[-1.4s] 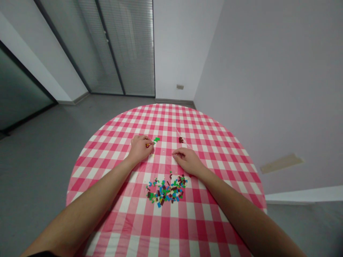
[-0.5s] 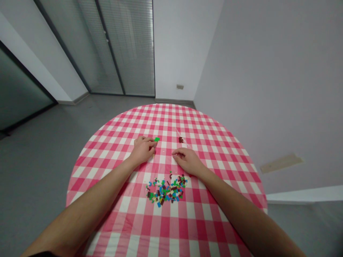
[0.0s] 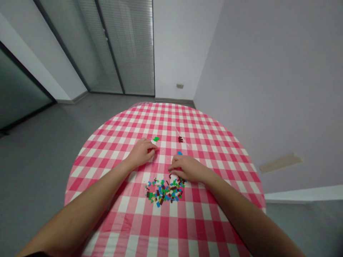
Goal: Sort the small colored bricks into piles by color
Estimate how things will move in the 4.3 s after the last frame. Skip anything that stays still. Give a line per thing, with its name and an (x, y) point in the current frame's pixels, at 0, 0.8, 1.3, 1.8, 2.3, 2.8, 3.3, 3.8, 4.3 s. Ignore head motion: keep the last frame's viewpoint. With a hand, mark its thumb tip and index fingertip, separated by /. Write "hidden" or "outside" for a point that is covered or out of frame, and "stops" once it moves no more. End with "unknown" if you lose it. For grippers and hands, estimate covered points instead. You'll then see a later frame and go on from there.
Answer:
small green brick: (170, 171) (170, 160) (169, 159) (167, 158) (154, 142) stops
left hand: (154, 150)/(158, 151) (169, 162)/(169, 164) (168, 160)/(168, 161) (167, 158)/(168, 159) (153, 143)/(154, 142) (151, 145)/(153, 146) stops
right hand: (172, 171)/(168, 173) (170, 161)/(170, 160) (169, 160)/(171, 158) (170, 159)/(169, 159) (172, 158)/(169, 157) stops

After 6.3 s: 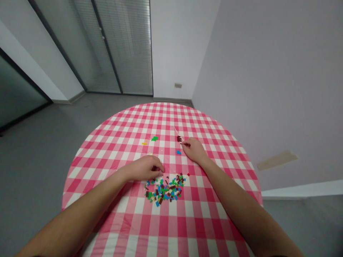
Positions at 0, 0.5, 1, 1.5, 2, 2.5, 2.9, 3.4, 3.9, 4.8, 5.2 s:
small green brick: hidden hidden hidden hidden (161, 180) (159, 158) (153, 142) (152, 142) (153, 144) (153, 146) (152, 147)
left hand: (162, 174)/(162, 178) (158, 173)/(161, 177) (152, 179)/(154, 182) (157, 177)/(156, 180) (159, 180)/(158, 184) (158, 159)/(158, 162) (150, 145)/(153, 144) (150, 145)/(154, 144) (152, 146)/(154, 148) (150, 147)/(152, 151) (149, 148)/(152, 152)

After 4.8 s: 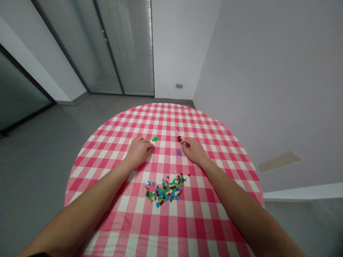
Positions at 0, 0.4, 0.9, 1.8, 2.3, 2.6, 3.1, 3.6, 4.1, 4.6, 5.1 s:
left hand: (151, 147)/(153, 152) (150, 149)/(152, 152) (153, 149)/(157, 149) (152, 150)/(155, 152) (151, 149)/(154, 150) (150, 148)/(153, 149) (150, 148)/(154, 149) (154, 153)/(158, 155) (162, 173)/(167, 178) (165, 176)/(170, 180) (165, 179)/(170, 183)
right hand: (183, 145)/(180, 144) (183, 145)/(181, 144) (183, 145)/(180, 144) (183, 145)/(180, 144) (182, 145)/(180, 144) (182, 145)/(180, 144) (183, 145)/(180, 144) (183, 155)/(179, 157) (188, 174)/(186, 175) (186, 175)/(178, 176) (190, 174)/(180, 177)

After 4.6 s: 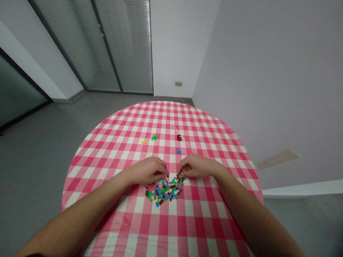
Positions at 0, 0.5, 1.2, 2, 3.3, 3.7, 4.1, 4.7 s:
small green brick: hidden hidden hidden (169, 160) (155, 144) stops
left hand: (165, 176)/(170, 180) (165, 179)/(170, 183) (167, 177)/(171, 182) (167, 160)/(167, 161) (152, 147)/(156, 149) (151, 145)/(154, 148) (150, 144)/(154, 146) (149, 145)/(155, 145)
right hand: (186, 174)/(178, 176) (190, 174)/(180, 177) (185, 178)/(177, 180) (168, 158)/(168, 161) (170, 156)/(167, 155) stops

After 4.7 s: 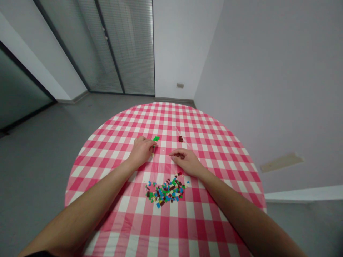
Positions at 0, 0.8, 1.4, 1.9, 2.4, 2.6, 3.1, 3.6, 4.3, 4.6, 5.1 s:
small green brick: hidden hidden hidden hidden hidden hidden hidden hidden (170, 169) (170, 161) (162, 152)
left hand: (151, 146)/(156, 146) (151, 147)/(153, 149) (150, 149)/(155, 150) (151, 149)/(156, 150) (157, 164)/(164, 167) (160, 182)/(166, 187) (161, 188)/(166, 193) (162, 188)/(167, 192) (167, 171)/(170, 173) (167, 161)/(170, 159) (160, 151)/(162, 153)
right hand: (172, 157)/(169, 156) (172, 157)/(169, 157) (172, 157)/(169, 157) (172, 157)/(169, 156) (183, 174)/(178, 176) (183, 180)/(177, 182) (180, 179)/(171, 182) (180, 183)/(174, 184) (173, 170)/(170, 171) (171, 163)/(171, 160) (173, 160)/(175, 160)

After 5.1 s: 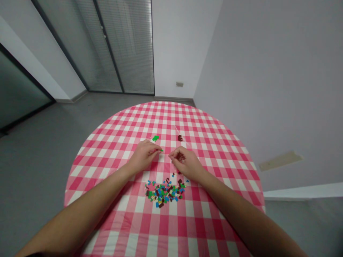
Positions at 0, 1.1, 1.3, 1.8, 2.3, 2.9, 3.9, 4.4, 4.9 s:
small green brick: (161, 151) (154, 141) stops
left hand: (159, 150)/(161, 152) (152, 148)/(155, 148) (152, 148)/(155, 148) (152, 148)/(156, 146) (156, 158)/(164, 159) (161, 191)/(166, 196) (168, 179)/(169, 183) (160, 173)/(161, 177) (147, 186)/(150, 189)
right hand: (172, 159)/(174, 159) (175, 158)/(173, 158) (175, 158)/(172, 158) (179, 173)/(173, 176) (183, 185)/(179, 186) (181, 185)/(179, 187) (177, 179)/(175, 181) (170, 206)/(163, 203) (167, 192)/(162, 188)

